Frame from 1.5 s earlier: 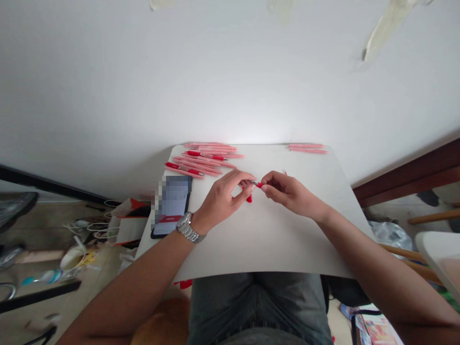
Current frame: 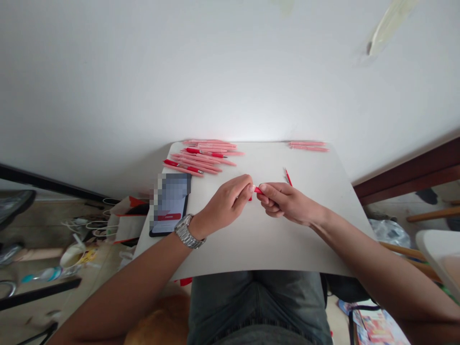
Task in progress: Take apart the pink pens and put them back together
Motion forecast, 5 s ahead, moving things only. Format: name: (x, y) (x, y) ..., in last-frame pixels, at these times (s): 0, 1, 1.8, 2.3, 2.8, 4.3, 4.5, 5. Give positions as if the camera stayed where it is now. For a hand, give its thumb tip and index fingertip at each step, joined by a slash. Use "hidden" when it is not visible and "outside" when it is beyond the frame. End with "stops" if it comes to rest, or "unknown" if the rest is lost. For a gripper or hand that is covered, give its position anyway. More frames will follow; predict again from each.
red pen grip section: (259, 191) (260, 182) (260, 182) (263, 181) (266, 175) (265, 185) (262, 186) (257, 191)
silver pen tip cone: hidden (253, 180) (254, 180) (253, 179) (250, 177) (256, 186) (256, 187) (264, 183)
left hand: (254, 186)/(246, 198) (254, 185)/(255, 180) (254, 184)/(254, 182) (253, 183)/(252, 179) (250, 182)/(252, 178) (257, 190)/(257, 175) (257, 190)/(257, 175) (258, 196)/(258, 188)
right hand: (259, 185)/(270, 203) (266, 178)/(264, 194) (262, 185)/(262, 181) (263, 182)/(264, 183) (267, 178)/(264, 176) (260, 191)/(254, 184) (260, 192)/(255, 185) (268, 185)/(264, 182)

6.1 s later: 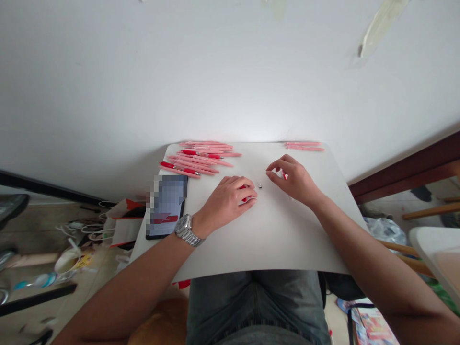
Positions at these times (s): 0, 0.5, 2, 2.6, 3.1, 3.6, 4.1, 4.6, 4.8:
left hand: (255, 200)/(256, 201) (234, 180)/(236, 179) (233, 184)/(233, 181) stops
right hand: (270, 173)/(268, 173) (288, 160)/(292, 165) (273, 174)/(273, 174) (263, 187)/(260, 184) (262, 187)/(261, 186) (259, 187)/(260, 186) (259, 186)/(259, 185) (255, 188)/(252, 186) (255, 189)/(253, 187)

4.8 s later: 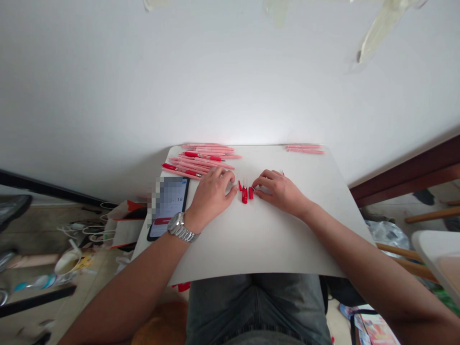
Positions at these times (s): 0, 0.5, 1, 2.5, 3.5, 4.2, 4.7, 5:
red pen grip section: (251, 194) (251, 194) (251, 194) (251, 193) (255, 186) (255, 179) stops
silver pen tip cone: (256, 188) (259, 182) (254, 187) (243, 179) (241, 174) (245, 177) stops
left hand: (235, 186)/(234, 184) (239, 184)/(238, 182) (252, 189)/(254, 184) (244, 181)/(244, 177) (243, 177)/(243, 173) (246, 180)/(244, 175) stops
right hand: (256, 191)/(254, 189) (262, 187)/(260, 183) (258, 193)/(262, 190) (252, 202)/(251, 191) (262, 189)/(260, 189) (263, 184)/(262, 182) stops

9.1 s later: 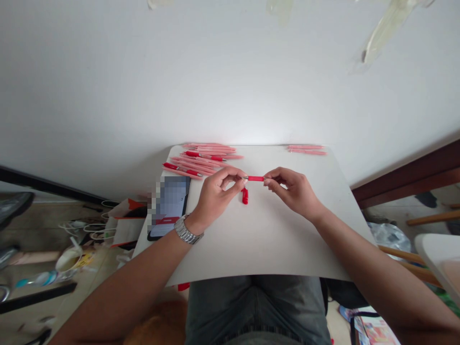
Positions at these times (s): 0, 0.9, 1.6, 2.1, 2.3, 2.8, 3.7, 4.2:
right hand: (265, 182)/(266, 182) (264, 180)/(263, 186) (286, 166)/(288, 170) (286, 181)/(288, 182) (286, 182)/(288, 184) (282, 180)/(283, 183) (274, 176)/(274, 173) (275, 173)/(275, 171)

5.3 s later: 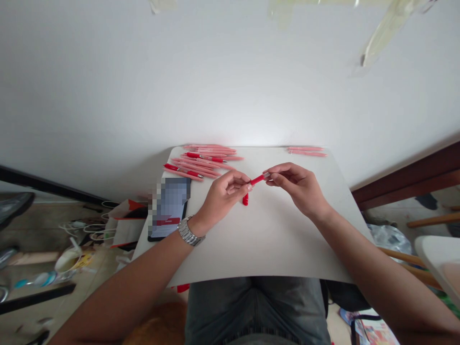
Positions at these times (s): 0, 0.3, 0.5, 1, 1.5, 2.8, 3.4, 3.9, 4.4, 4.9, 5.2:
silver pen tip cone: (249, 184) (247, 182) (246, 182) (247, 183) (245, 181) (241, 177) (242, 178) (247, 181) stops
red ink refill: hidden hidden (300, 190) (299, 190) (294, 188) (285, 170) (282, 174) (280, 180) stops
left hand: (253, 188)/(249, 183) (253, 187)/(247, 182) (252, 187)/(248, 180) (251, 188)/(250, 182) (250, 186)/(246, 181) (246, 180)/(243, 176) (247, 181)/(244, 177) (251, 186)/(249, 181) stops
right hand: (274, 176)/(269, 174) (278, 170)/(275, 168) (285, 163)/(285, 165) (291, 176)/(298, 177) (296, 181)/(296, 178) (285, 171)/(284, 173) (282, 175)/(279, 177) (278, 183)/(275, 183) (276, 182)/(275, 182) (279, 187)/(279, 183) (283, 182)/(284, 182)

